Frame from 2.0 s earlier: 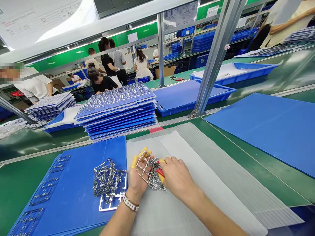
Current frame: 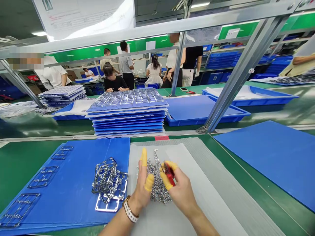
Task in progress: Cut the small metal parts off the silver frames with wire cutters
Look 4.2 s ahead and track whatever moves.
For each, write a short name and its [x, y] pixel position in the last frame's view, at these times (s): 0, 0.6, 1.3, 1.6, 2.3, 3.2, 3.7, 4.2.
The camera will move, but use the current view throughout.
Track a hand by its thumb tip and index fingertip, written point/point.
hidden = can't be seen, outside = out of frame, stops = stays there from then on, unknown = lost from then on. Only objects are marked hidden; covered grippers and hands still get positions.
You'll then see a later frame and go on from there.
red-handled wire cutters: [169, 174] [160, 179] [159, 178] [161, 178] [165, 178] [166, 180] [164, 181] [158, 184]
silver frame with small parts: [156, 164] [150, 174] [151, 174] [152, 175] [152, 174] [149, 172] stops
left hand: [151, 170]/[146, 153] [145, 160]/[152, 154] [145, 160]/[156, 157] [148, 161]/[155, 156] [146, 160]/[157, 158] [142, 157]/[155, 156] [140, 157]/[151, 155] [141, 157]/[151, 155]
right hand: [162, 172]/[161, 166] [162, 179]/[160, 177] [159, 179]/[159, 176] [160, 180]/[160, 176] [167, 178]/[166, 175] [167, 180]/[168, 178] [170, 181]/[167, 179] [160, 184]/[160, 182]

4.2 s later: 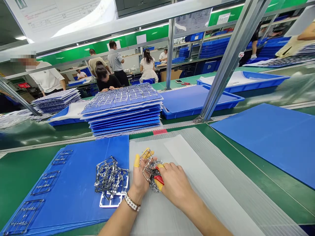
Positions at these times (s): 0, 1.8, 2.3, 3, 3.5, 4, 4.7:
red-handled wire cutters: [158, 176] hidden hidden [181, 178] [166, 181] [160, 179] [158, 178]
silver frame with small parts: [150, 166] [109, 174] [105, 172] stops
silver frame with small parts: [62, 157] [62, 157] [55, 162] [80, 161] [152, 169] stops
left hand: [139, 153]/[150, 150] [116, 174]/[112, 154] [64, 152]/[60, 150] [62, 157]/[81, 142] [146, 157]/[155, 154] stops

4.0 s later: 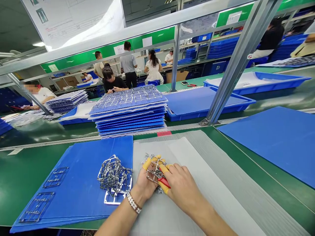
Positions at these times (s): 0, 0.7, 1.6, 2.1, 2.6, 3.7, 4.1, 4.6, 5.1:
red-handled wire cutters: [163, 180] [162, 179] [167, 173] [167, 173] [167, 174] [169, 178] [171, 183] [164, 185] [172, 164]
silver frame with small parts: [155, 170] [156, 170] [157, 174] [157, 175] [157, 177] [155, 175] [152, 171] [153, 171] [160, 169]
left hand: [151, 158]/[160, 156] [151, 158]/[160, 157] [152, 159]/[162, 161] [152, 159]/[164, 163] [152, 159]/[162, 163] [151, 159]/[162, 160] [147, 157]/[159, 157] [148, 157]/[158, 156] [165, 180]/[158, 157]
right hand: [164, 178]/[161, 170] [165, 177]/[162, 171] [169, 171]/[167, 164] [170, 172]/[166, 164] [168, 172]/[165, 165] [176, 176]/[172, 174] [173, 181]/[172, 176] [170, 183]/[166, 178] [165, 167]/[164, 164]

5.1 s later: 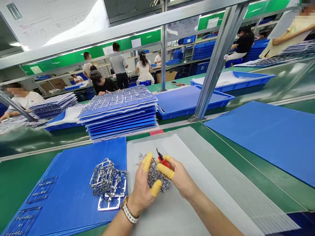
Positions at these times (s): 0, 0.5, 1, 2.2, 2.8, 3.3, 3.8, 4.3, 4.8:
red-handled wire cutters: [164, 161] [145, 183] [155, 174] [160, 170] [160, 169] [160, 169] [162, 169] [161, 169] [163, 175]
silver frame with small parts: [153, 168] [144, 164] [145, 169] [148, 170] [149, 172] [150, 172] [149, 173] [149, 173] [147, 171]
left hand: [158, 178]/[151, 156] [134, 159]/[145, 150] [134, 156]/[145, 150] [138, 158]/[149, 153] [138, 159]/[151, 155] [139, 159]/[151, 155] [140, 158]/[153, 155] [141, 159]/[152, 156] [136, 157]/[149, 153]
right hand: [158, 165]/[157, 162] [153, 179]/[142, 174] [155, 174]/[153, 169] [163, 171]/[160, 166] [161, 169]/[161, 165] [161, 169]/[161, 166] [162, 169]/[162, 167] [163, 171]/[163, 167] [163, 174]/[164, 172]

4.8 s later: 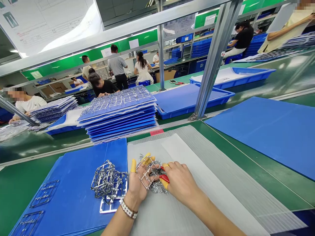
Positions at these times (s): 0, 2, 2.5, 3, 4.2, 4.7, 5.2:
red-handled wire cutters: [164, 176] hidden hidden [181, 177] [157, 174] [156, 175] [162, 169]
silver frame with small parts: [148, 172] [107, 180] [103, 177] [103, 177] hidden hidden hidden
silver frame with small parts: [45, 193] [45, 193] [35, 210] [44, 183] [148, 171] stops
left hand: [136, 158]/[149, 154] [111, 174]/[107, 160] [59, 192]/[59, 177] [43, 171]/[42, 165] [140, 158]/[150, 152] [141, 159]/[150, 154] [141, 158]/[152, 154]

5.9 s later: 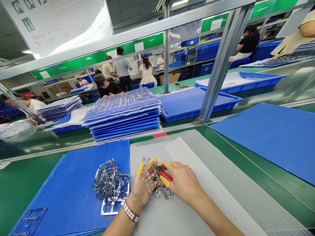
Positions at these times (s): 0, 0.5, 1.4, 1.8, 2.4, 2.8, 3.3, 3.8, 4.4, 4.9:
red-handled wire cutters: [165, 173] [166, 173] [164, 181] [166, 178] [157, 184] [157, 184] [165, 179] [168, 165] [172, 166] [168, 173]
silver frame with small parts: [151, 176] [151, 176] [149, 174] [148, 172] [143, 172] [146, 173] [142, 171] [148, 168] [160, 182] [162, 192]
left hand: [145, 162]/[155, 158] [144, 162]/[156, 159] [139, 160]/[151, 157] [137, 160]/[150, 156] [134, 160]/[146, 155] [137, 162]/[147, 157] [133, 160]/[144, 153] [141, 165]/[145, 155] [153, 168]/[162, 171] [152, 167]/[164, 174]
right hand: [166, 174]/[164, 167] [166, 174]/[165, 169] [165, 181]/[166, 178] [165, 178]/[165, 174] [158, 184]/[158, 180] [160, 185]/[157, 179] [163, 181]/[161, 173] [161, 167]/[162, 162] [170, 173]/[167, 168] [168, 179]/[166, 176]

